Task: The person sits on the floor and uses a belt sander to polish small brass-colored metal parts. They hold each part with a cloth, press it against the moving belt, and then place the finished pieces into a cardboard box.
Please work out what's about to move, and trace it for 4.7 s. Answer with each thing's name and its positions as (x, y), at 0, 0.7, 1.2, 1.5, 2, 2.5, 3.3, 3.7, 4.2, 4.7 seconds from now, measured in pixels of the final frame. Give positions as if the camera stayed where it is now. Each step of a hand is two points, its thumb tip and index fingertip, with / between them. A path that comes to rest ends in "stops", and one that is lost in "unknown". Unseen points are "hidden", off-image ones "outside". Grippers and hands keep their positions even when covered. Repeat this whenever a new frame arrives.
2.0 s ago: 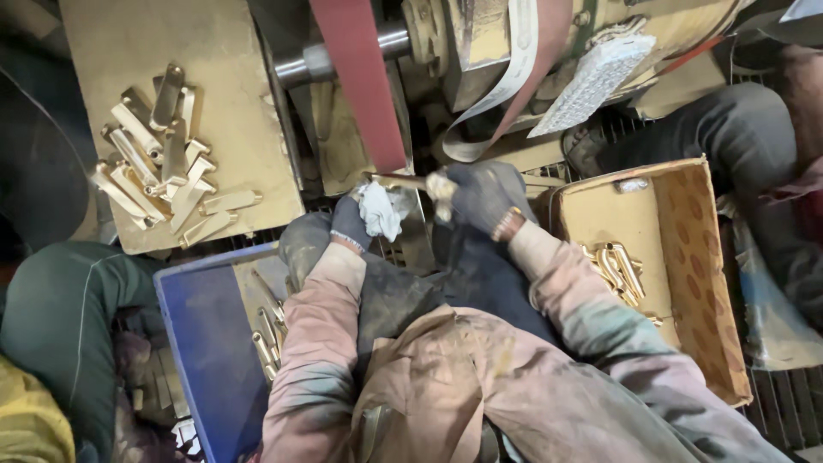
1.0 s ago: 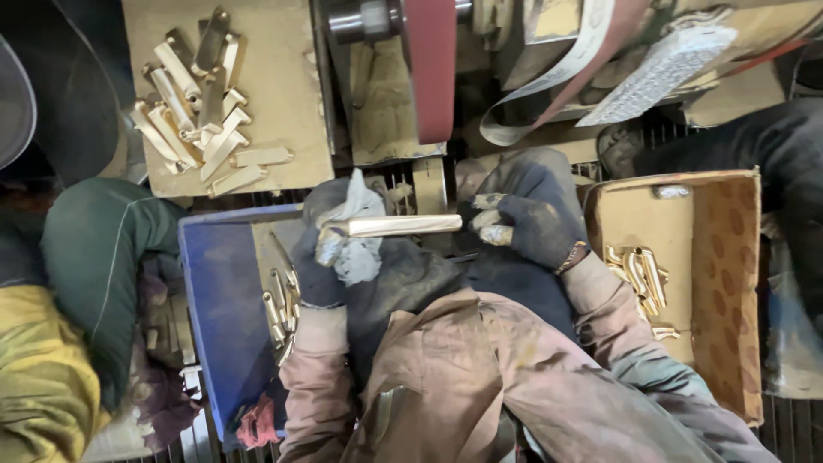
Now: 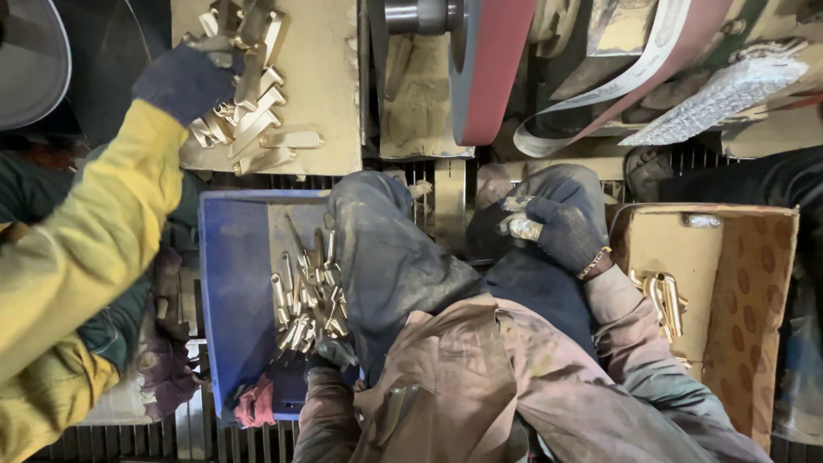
brass handle: (396, 67) (396, 67) hidden hidden hidden (434, 75) (433, 82) (432, 108) (430, 142) (430, 135)
pale blue cloth: (334, 350) (352, 178) (405, 137) hidden hidden hidden hidden hidden (438, 198) (434, 187)
left hand: (219, 85)/(227, 80) (349, 160)/(341, 140) (408, 108)/(403, 95) (421, 115)/(421, 107) (424, 109)/(420, 111) (432, 113)/(427, 116) (431, 113)/(428, 117) (448, 111)/(433, 112) (452, 170)/(439, 167) (447, 185)/(440, 183)
right hand: (515, 227)/(511, 208) (554, 188)/(554, 171) (551, 183)/(555, 169) (556, 188)/(558, 177) (559, 198)/(561, 187) (564, 192)/(567, 180) (570, 192)/(571, 181) (577, 187)/(578, 178) (564, 191)/(565, 187) (564, 185)/(568, 173)

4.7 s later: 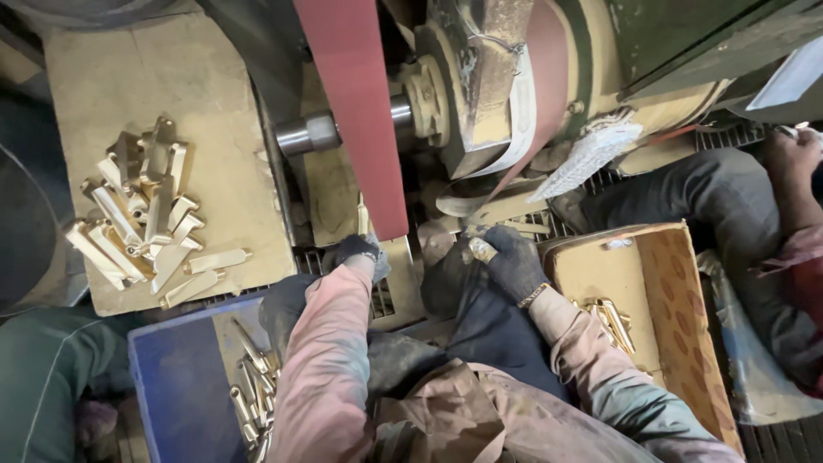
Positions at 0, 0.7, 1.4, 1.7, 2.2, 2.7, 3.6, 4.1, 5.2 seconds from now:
brass handle: (363, 219) (408, 243) (418, 308) (412, 301) (409, 310) (412, 286) (401, 263) (397, 266) (416, 245)
pale blue cloth: (378, 264) (390, 300) (316, 329) (329, 334) (389, 305) (396, 286) (385, 259) (382, 266) (386, 254)
left hand: (389, 259)/(383, 258) (383, 288)/(384, 280) (294, 318)/(291, 300) (342, 353)/(305, 323) (366, 303)/(374, 281) (395, 289)/(393, 264) (383, 245)/(389, 238) (376, 264)/(376, 247) (369, 239)/(377, 231)
right hand: (475, 246)/(476, 234) (458, 251)/(467, 239) (444, 308)/(443, 290) (446, 319)/(441, 304) (443, 317)/(429, 318) (421, 317)/(419, 295) (415, 295)/(410, 289) (418, 298)/(416, 285) (428, 266)/(447, 253)

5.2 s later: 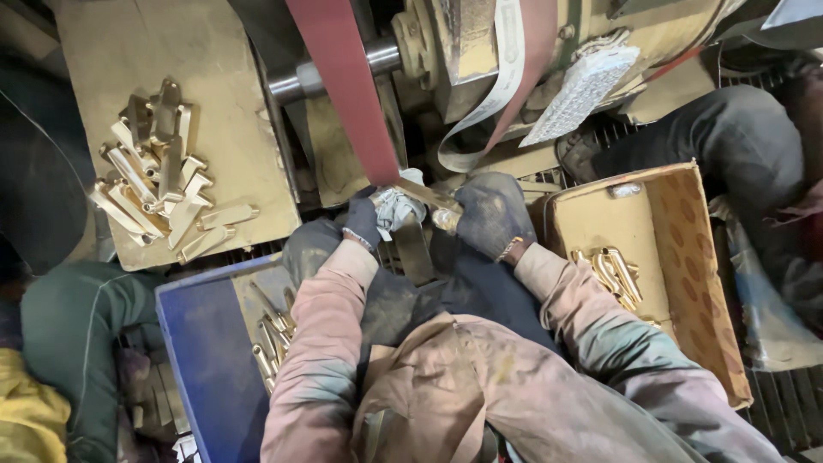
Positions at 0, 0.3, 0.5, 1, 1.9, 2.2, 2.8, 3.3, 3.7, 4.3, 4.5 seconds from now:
brass handle: (426, 195) (418, 193) (411, 193) (397, 196) (421, 226) (422, 223) (426, 205) (416, 196) (401, 193) (385, 193) (415, 230)
pale blue cloth: (399, 207) (392, 208) (389, 209) (378, 211) (384, 241) (385, 236) (393, 216) (387, 209) (379, 211) (366, 215) (381, 249)
left hand: (380, 192)/(388, 184) (378, 195)/(387, 188) (373, 191)/(384, 183) (358, 195)/(366, 187) (369, 220)/(381, 204) (368, 218)/(381, 203) (372, 187)/(388, 176) (371, 192)/(378, 179) (362, 189)/(373, 181) (355, 199)/(362, 184) (358, 229)/(371, 208)
right hand: (438, 216)/(458, 203) (425, 205)/(443, 188) (418, 205)/(436, 189) (410, 197)/(425, 187) (458, 251)/(451, 215) (456, 249)/(451, 213) (452, 233)/(463, 205) (433, 220)/(449, 205) (419, 209)/(434, 190) (407, 208)/(419, 190) (457, 254)/(452, 221)

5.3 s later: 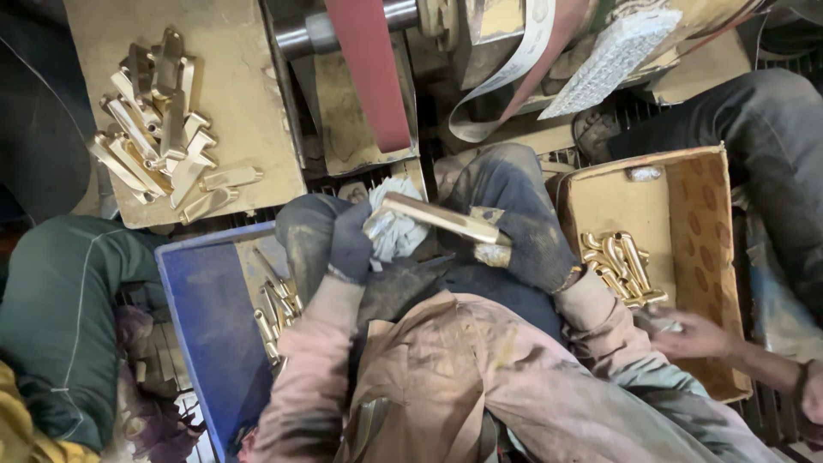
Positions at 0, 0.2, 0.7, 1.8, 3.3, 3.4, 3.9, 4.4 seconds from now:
brass handle: (440, 217) (436, 187) (423, 163) (420, 207) (430, 162) (422, 160) (412, 167) (477, 203)
pale blue cloth: (395, 226) (400, 199) (402, 183) (380, 226) (398, 184) (394, 184) (391, 192) (434, 270)
left hand: (386, 217)/(392, 199) (389, 182)/(394, 166) (383, 172)/(385, 156) (361, 207)/(375, 189) (376, 169)/(380, 161) (372, 171)/(375, 162) (365, 176)/(369, 165) (430, 256)/(443, 254)
right hand: (478, 251)/(478, 212) (467, 216)/(475, 189) (442, 175)/(451, 163) (463, 225)/(459, 199) (450, 177)/(462, 159) (448, 176)/(460, 157) (446, 175)/(452, 161) (481, 206)/(481, 179)

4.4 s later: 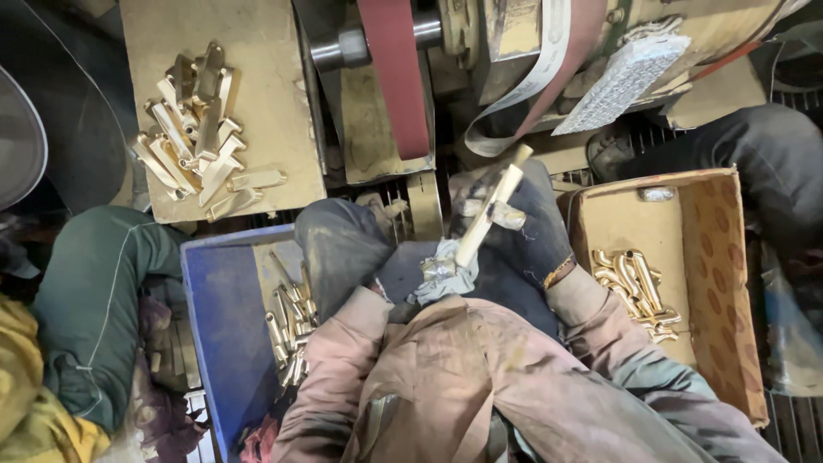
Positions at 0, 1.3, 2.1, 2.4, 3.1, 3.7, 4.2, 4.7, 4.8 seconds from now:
brass handle: (491, 208) (449, 195) (425, 174) (441, 173) (418, 169) (439, 163) (421, 162) (446, 203) (454, 221)
pale blue cloth: (446, 273) (406, 208) (401, 192) (412, 191) (401, 191) (417, 189) (408, 191) (409, 224) (409, 236)
left hand: (443, 259)/(456, 257) (394, 177)/(407, 177) (390, 176)/(400, 172) (394, 174)/(405, 169) (386, 179)/(398, 173) (387, 176)/(399, 171) (389, 179)/(400, 174) (392, 196)/(403, 188) (393, 211)/(405, 202)
right hand: (495, 210)/(496, 184) (464, 214)/(478, 200) (438, 181)/(451, 165) (458, 184)/(469, 166) (439, 165)/(456, 169) (466, 162)/(471, 166) (447, 153)/(457, 172) (487, 219)/(487, 214) (494, 245)/(491, 221)

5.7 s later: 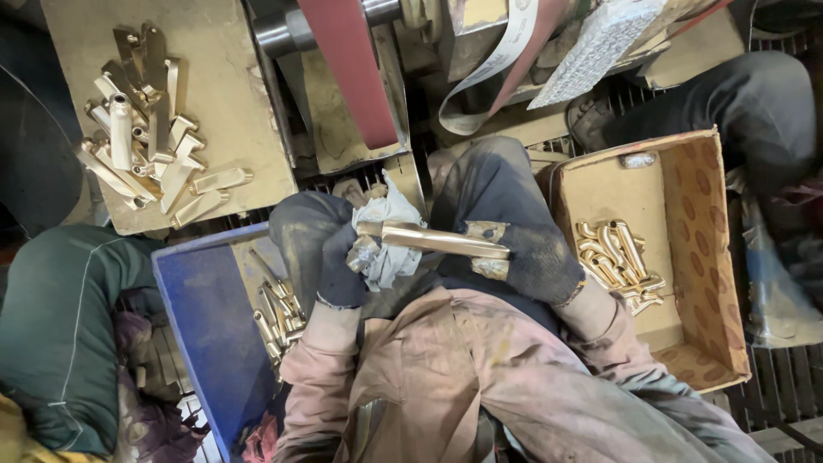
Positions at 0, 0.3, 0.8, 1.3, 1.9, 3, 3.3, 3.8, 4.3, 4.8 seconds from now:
brass handle: (442, 240) (426, 191) (413, 162) (386, 155) (415, 204) (392, 156) (391, 167) (388, 209) (252, 287) (300, 333)
pale blue cloth: (388, 239) (386, 203) (382, 180) (371, 178) (366, 222) (379, 181) (371, 194) (341, 229) (232, 319) (310, 402)
left hand: (374, 236)/(381, 223) (364, 182)/(379, 176) (368, 161)/(379, 156) (353, 168)/(362, 166) (340, 204)/(354, 189) (358, 165)/(370, 161) (348, 164)/(358, 170) (302, 219)/(325, 200) (199, 349)/(206, 327) (293, 375)/(303, 375)
right hand: (476, 268)/(472, 230) (454, 220)/(455, 188) (419, 174)/(431, 151) (397, 161)/(401, 143) (448, 222)/(443, 190) (414, 151)/(421, 141) (424, 174)/(422, 166) (438, 213)/(432, 187) (421, 227)/(425, 207) (412, 262)/(410, 250)

